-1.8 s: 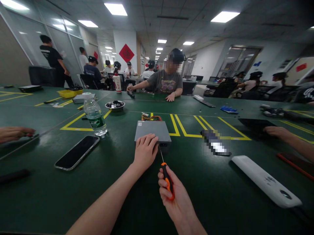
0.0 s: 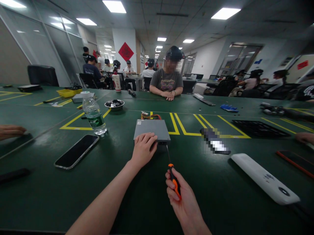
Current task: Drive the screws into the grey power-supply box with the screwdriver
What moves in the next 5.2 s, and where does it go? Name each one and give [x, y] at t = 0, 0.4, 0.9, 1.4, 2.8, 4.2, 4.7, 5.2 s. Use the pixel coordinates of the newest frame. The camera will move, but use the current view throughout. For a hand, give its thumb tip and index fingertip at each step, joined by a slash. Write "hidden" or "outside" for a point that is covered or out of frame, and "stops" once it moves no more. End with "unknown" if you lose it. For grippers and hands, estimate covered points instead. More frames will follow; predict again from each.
orange and black screwdriver: [173, 177] [174, 176] [174, 176] [175, 175] [174, 176] [174, 175] [175, 175] [165, 180]
right hand: [172, 168]/[170, 170] [172, 167]/[171, 170] [172, 169]/[172, 171] [175, 169]/[170, 168] [176, 171]/[170, 168] [174, 169]/[168, 170] [175, 170]/[170, 170] [167, 173]/[159, 175]

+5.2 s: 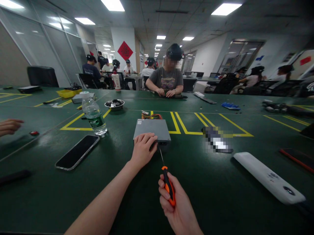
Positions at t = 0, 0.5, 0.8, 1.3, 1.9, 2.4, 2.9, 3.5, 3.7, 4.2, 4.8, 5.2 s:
orange and black screwdriver: [167, 180] [165, 177] stops
right hand: [168, 173]/[161, 176] [165, 169]/[159, 171] [164, 170]/[161, 171] [166, 171]/[161, 172] [166, 170]/[160, 171] [165, 170]/[160, 171] [164, 170]/[160, 171] [164, 170]/[157, 170] [163, 169]/[159, 170] stops

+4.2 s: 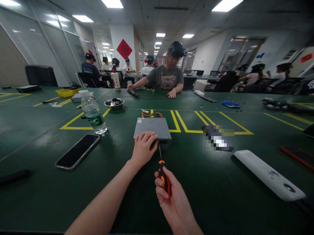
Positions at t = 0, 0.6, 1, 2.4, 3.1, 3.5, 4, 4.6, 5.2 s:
orange and black screwdriver: [163, 174] [164, 175] [164, 175] [166, 175] [176, 176] stops
right hand: [165, 168]/[161, 169] [164, 168]/[159, 169] [164, 168]/[161, 169] [166, 168]/[161, 170] [176, 169]/[174, 170] [176, 168]/[174, 170] [176, 169]/[173, 170] stops

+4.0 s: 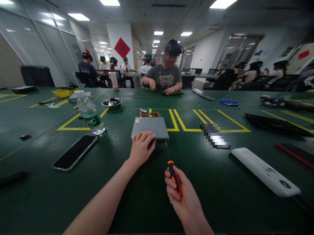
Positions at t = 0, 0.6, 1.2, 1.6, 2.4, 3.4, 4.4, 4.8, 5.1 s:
right hand: [173, 168]/[170, 169] [172, 166]/[171, 169] [173, 167]/[170, 167] [175, 167]/[172, 167] [172, 167]/[168, 168] [172, 166]/[166, 163] [173, 167]/[171, 167] stops

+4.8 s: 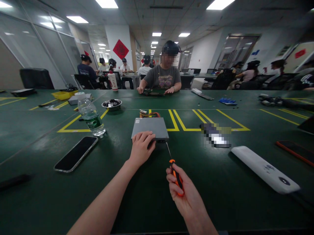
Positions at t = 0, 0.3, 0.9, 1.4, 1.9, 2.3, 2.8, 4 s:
orange and black screwdriver: [176, 173] [174, 173] [168, 178] [164, 174] stops
right hand: [174, 166]/[173, 166] [174, 165]/[171, 166] [169, 169]/[166, 171] [163, 163]/[161, 166] [162, 163]/[161, 168] [161, 163]/[160, 165] [163, 166]/[158, 166] [163, 166]/[160, 167]

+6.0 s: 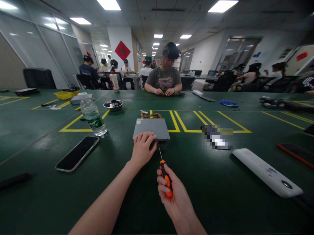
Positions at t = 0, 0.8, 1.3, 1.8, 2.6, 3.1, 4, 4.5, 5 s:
orange and black screwdriver: [165, 174] [165, 175] [171, 177] [174, 175] [176, 175] [176, 174] [174, 174] [177, 173] [177, 173]
right hand: [165, 166]/[163, 166] [164, 167]/[162, 168] [170, 170]/[166, 171] [173, 168]/[170, 168] [175, 168]/[171, 167] [176, 168]/[172, 167] [174, 168]/[170, 166] [177, 168]/[172, 166] [177, 169]/[171, 167]

